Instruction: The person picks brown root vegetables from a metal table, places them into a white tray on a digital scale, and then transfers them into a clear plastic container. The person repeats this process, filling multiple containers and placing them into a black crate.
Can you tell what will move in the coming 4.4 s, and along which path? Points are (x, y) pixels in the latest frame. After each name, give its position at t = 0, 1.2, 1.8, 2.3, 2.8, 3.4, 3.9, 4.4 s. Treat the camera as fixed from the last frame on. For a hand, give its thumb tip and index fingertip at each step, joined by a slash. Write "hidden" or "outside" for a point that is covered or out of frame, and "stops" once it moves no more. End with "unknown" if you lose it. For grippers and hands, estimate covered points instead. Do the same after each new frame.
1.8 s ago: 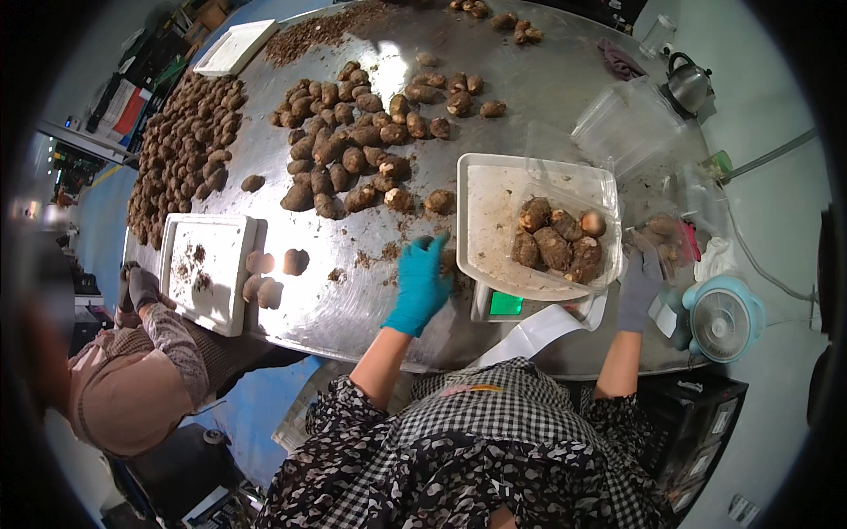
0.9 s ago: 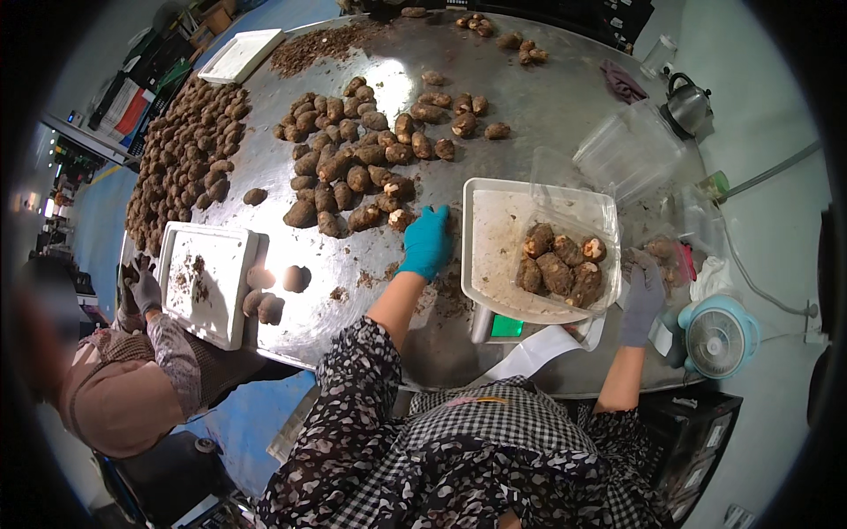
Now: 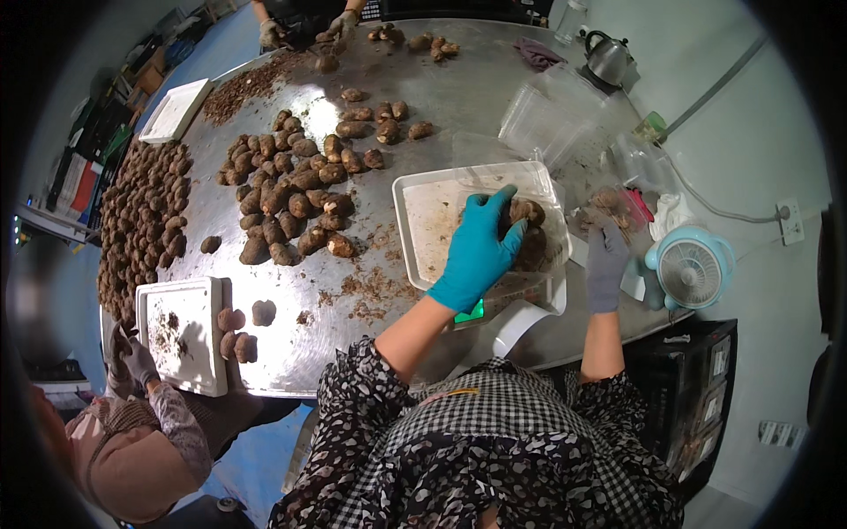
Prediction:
large brown taro root: (492, 212) (496, 217) (483, 219) (400, 262) (354, 292) stops
brown taro root with cut tip: (331, 221) (331, 221) (331, 221) (331, 221) (331, 221) (336, 231) (501, 213) (504, 220)
left hand: (517, 228)/(507, 195) (330, 255)/(331, 247) (464, 247)/(466, 225) (391, 268)/(390, 245) (342, 226)/(321, 206) (313, 224)/(335, 227) (500, 225)/(499, 212) (341, 245)/(340, 236)
right hand: (595, 227)/(591, 213) (593, 237)/(593, 223) (496, 227)/(499, 202) (415, 284)/(396, 252) (475, 264)/(462, 248) (529, 257)/(522, 241) (607, 252)/(608, 236) (623, 243)/(632, 224)

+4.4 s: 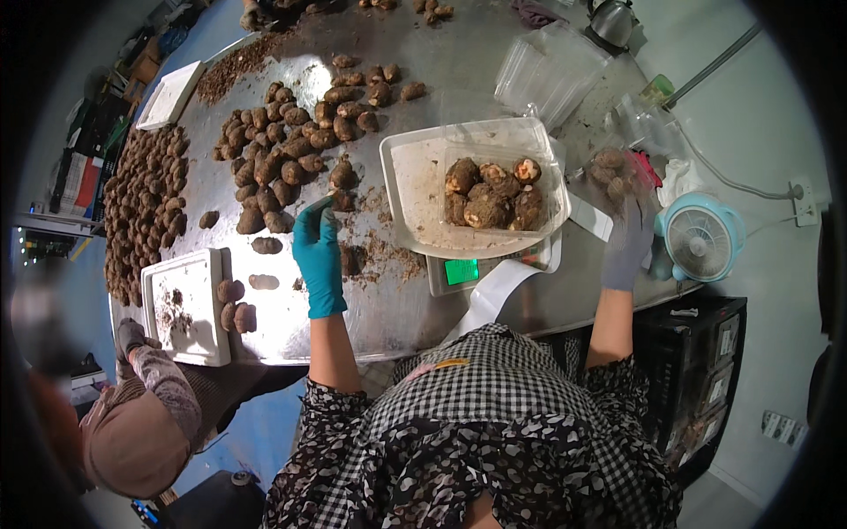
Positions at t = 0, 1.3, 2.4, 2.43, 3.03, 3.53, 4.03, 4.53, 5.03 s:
long white strip of labels: (499, 286) (499, 286) (499, 286) (532, 275) (528, 273) (591, 293) (578, 299) (551, 326) (493, 299)
green and white product label: hidden hidden hidden hidden hidden hidden (572, 287) (555, 277) (529, 230)
left hand: (327, 211)/(327, 203) (443, 229)/(430, 194) (512, 298)/(514, 268) (512, 305)/(518, 280) (518, 347)/(513, 346) (522, 328)/(537, 321) (588, 258)/(596, 266) (557, 260)/(566, 270) (471, 263)/(494, 262)
right hand: (626, 204)/(635, 183) (554, 221)/(557, 201) (570, 247)/(568, 247) (567, 249)/(563, 248) (555, 270)/(543, 260) (592, 301)/(581, 289) (537, 356)/(534, 341) (564, 305)/(570, 284) (531, 325)/(530, 316)

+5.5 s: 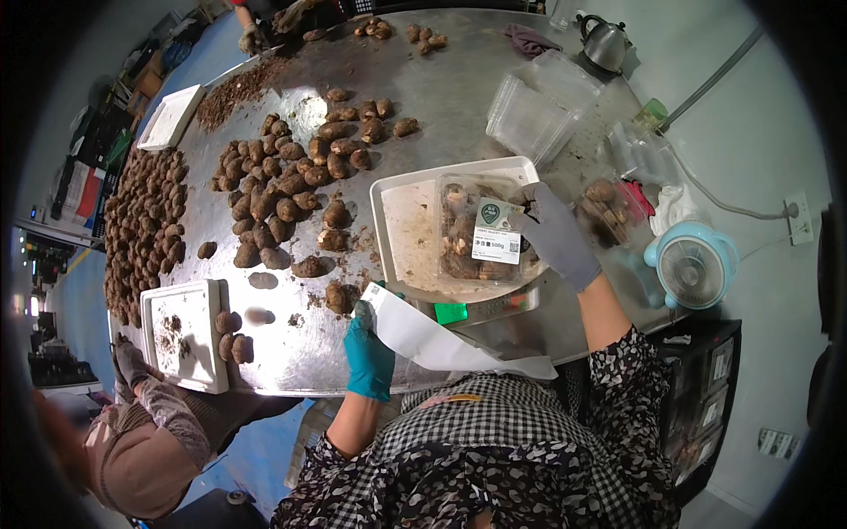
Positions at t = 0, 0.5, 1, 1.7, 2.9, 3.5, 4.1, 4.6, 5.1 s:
clear plastic clamshell container: (479, 230) (479, 230) (479, 230) (663, 357) hidden hidden hidden hidden hidden
clear plastic clamshell container: hidden hidden hidden hidden hidden hidden (541, 104) (557, 42) (475, 240)
long white strip of labels: (430, 341) (425, 341) (423, 348) (534, 358) (552, 362) (573, 272) (561, 266) (541, 311) (541, 311)
green and white product label: (496, 231) (493, 237) (490, 238) (662, 359) hidden hidden hidden hidden hidden
left hand: (360, 304)/(378, 291) (361, 298)/(384, 287) (371, 302)/(387, 290) (558, 304)/(584, 275) (576, 343)/(585, 335) (549, 338)/(563, 308) (525, 340)/(535, 301) (519, 339)/(520, 287) (392, 301)/(380, 279)
right hand: (515, 218)/(521, 200) (497, 229)/(512, 209) (532, 201)/(553, 164) (662, 365)/(653, 334) (611, 291)/(601, 278) (568, 161)/(575, 149) (542, 102)/(548, 111) (557, 61)/(567, 64) (498, 278)/(503, 261)

